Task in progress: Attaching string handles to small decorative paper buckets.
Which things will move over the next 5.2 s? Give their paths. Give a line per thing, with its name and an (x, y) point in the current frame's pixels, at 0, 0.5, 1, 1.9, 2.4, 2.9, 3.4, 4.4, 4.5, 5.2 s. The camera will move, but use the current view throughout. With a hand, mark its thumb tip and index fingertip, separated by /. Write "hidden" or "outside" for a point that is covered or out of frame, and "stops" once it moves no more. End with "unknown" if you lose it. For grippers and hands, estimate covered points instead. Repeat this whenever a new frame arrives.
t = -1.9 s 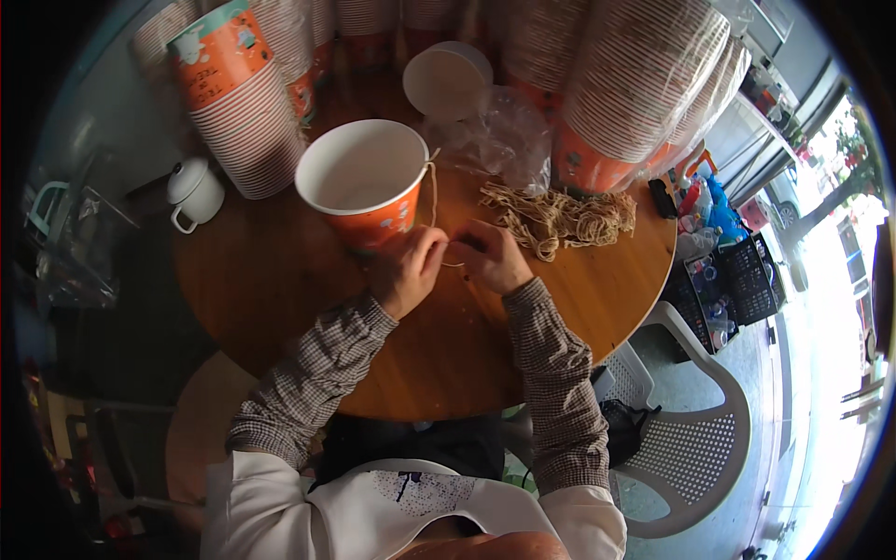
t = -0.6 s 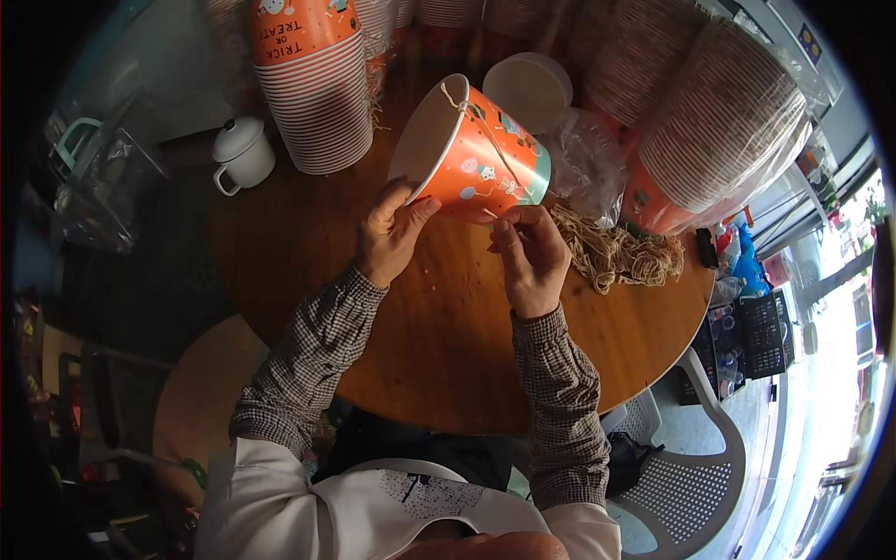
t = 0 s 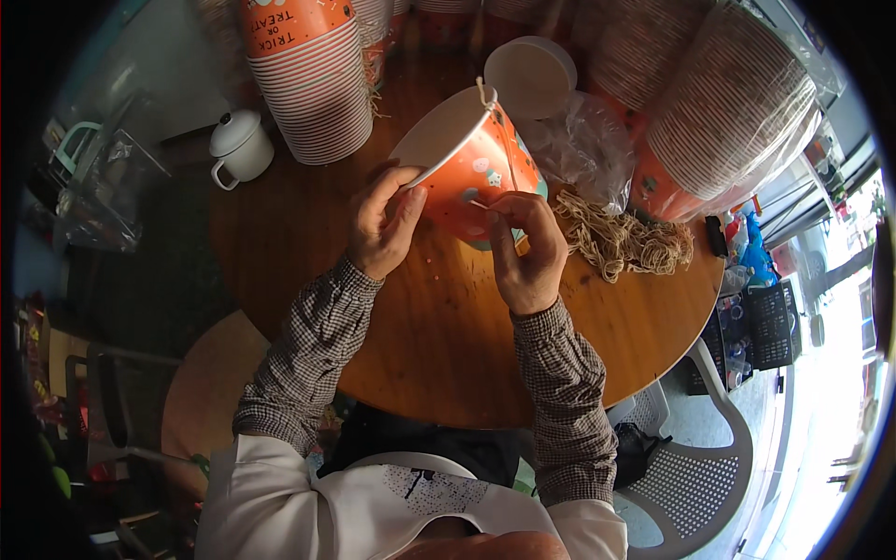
orange Halloween paper bucket: (469, 164) (474, 173) (476, 206) (451, 187) (459, 191) (458, 196) (472, 181) (446, 170) stops
piece of twine string: (512, 175) (550, 184) (567, 178) (487, 209) (526, 196) (546, 181) (523, 187) (450, 235) (451, 234) (428, 236)
left hand: (420, 189)/(426, 176) (455, 225)/(493, 199) (431, 201)/(443, 188) (397, 167)/(399, 159) (407, 182)/(411, 154) (399, 175)/(393, 143) (454, 216)/(467, 199) (442, 208)/(460, 189) (442, 211)/(461, 191) (443, 206)/(459, 199)
right hand: (497, 214)/(500, 210) (535, 203)/(534, 197) (579, 183)/(574, 185) (492, 213)/(492, 211) (536, 193)/(536, 193) (555, 186)/(548, 190) (526, 202)/(527, 193) (428, 269)/(426, 263) (428, 269)/(425, 263) (440, 262)/(437, 257)

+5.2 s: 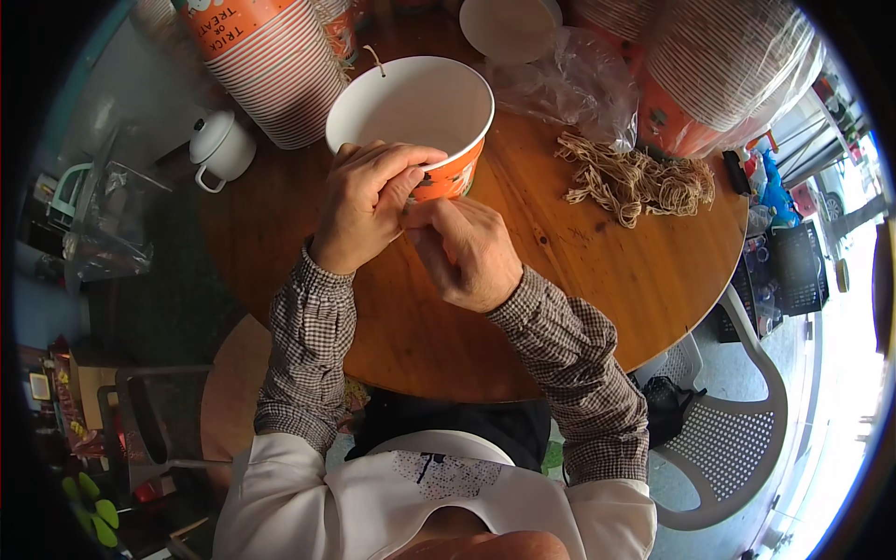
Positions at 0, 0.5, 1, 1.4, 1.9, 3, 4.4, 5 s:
orange Halloween paper bucket: (417, 129) (407, 125) (408, 130) (419, 129) (435, 128) (432, 127) (454, 152) (437, 149)
piece of twine string: (412, 200) (454, 171) (455, 165) (451, 166) (450, 169) (530, 150) (508, 147) (493, 144)
left hand: (423, 165)/(439, 155) (424, 164)/(432, 153) (416, 173)/(423, 161) (428, 165)/(423, 147) (435, 168)/(428, 159) (442, 181)/(435, 177) (449, 178)/(461, 162) (454, 124)/(456, 123)
right hand: (430, 227)/(424, 222) (465, 176)/(467, 179) (466, 170)/(466, 175) (461, 171)/(458, 175) (463, 176)/(459, 182) (534, 143)/(546, 126) (475, 176)/(480, 164) (502, 156)/(498, 146)

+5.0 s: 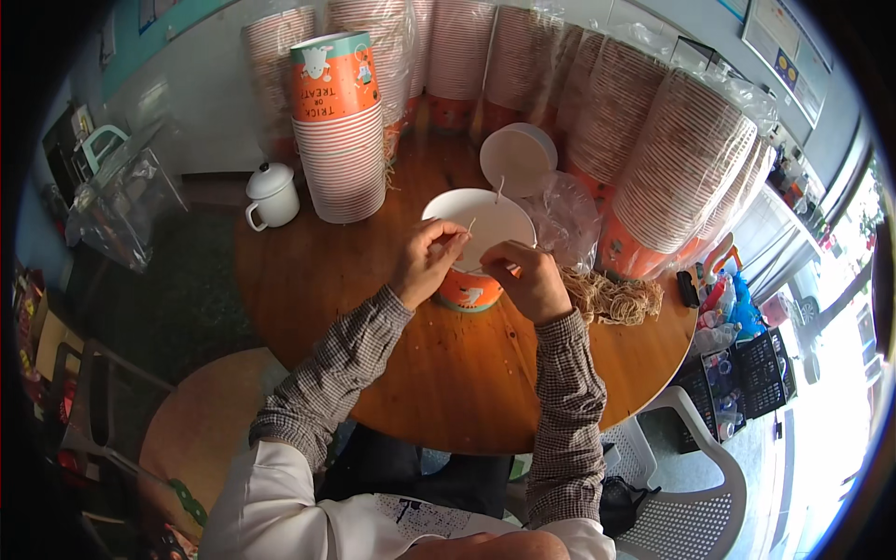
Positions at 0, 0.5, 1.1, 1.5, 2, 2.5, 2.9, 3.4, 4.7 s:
left hand: (464, 237)/(465, 236) (448, 239)/(451, 237) (471, 277)/(469, 282) (467, 268)/(466, 272) (469, 272)/(469, 273) (453, 261)/(448, 263) (450, 255)/(457, 257) (472, 287)/(469, 284) (459, 266)/(460, 262)
right hand: (492, 264)/(490, 256) (482, 267)/(484, 257) (493, 265)/(497, 252) (486, 270)/(490, 256) (485, 270)/(492, 264) (499, 265)/(507, 256) (472, 284)/(474, 273) (468, 277)/(472, 266) (474, 274)/(478, 267)

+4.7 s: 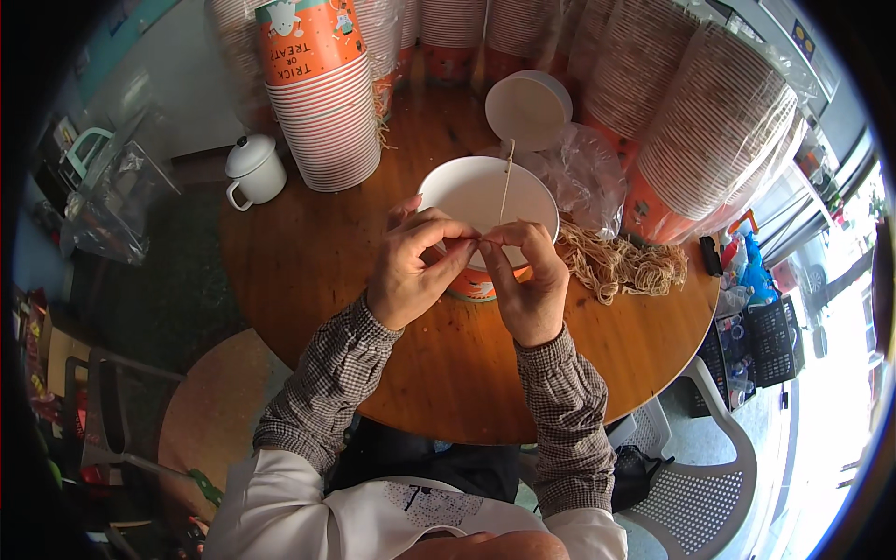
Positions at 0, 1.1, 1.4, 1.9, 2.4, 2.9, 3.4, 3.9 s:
piece of twine string: (501, 218) (495, 222) (498, 224) (502, 223) (508, 224) (496, 219) (539, 229) (541, 225)
left hand: (470, 240)/(472, 235) (470, 248)/(473, 240) (467, 244)/(468, 235) (461, 245)/(458, 241) (467, 246)/(467, 237) (472, 240)/(472, 235) (478, 256)/(473, 254) (481, 251)/(477, 247)
right hand: (489, 249)/(494, 241) (486, 248)/(490, 241) (495, 244)/(499, 239) (509, 243)/(514, 236) (511, 239)/(517, 235) (490, 255)/(494, 232) (579, 228)/(575, 201) (572, 219)/(571, 211)

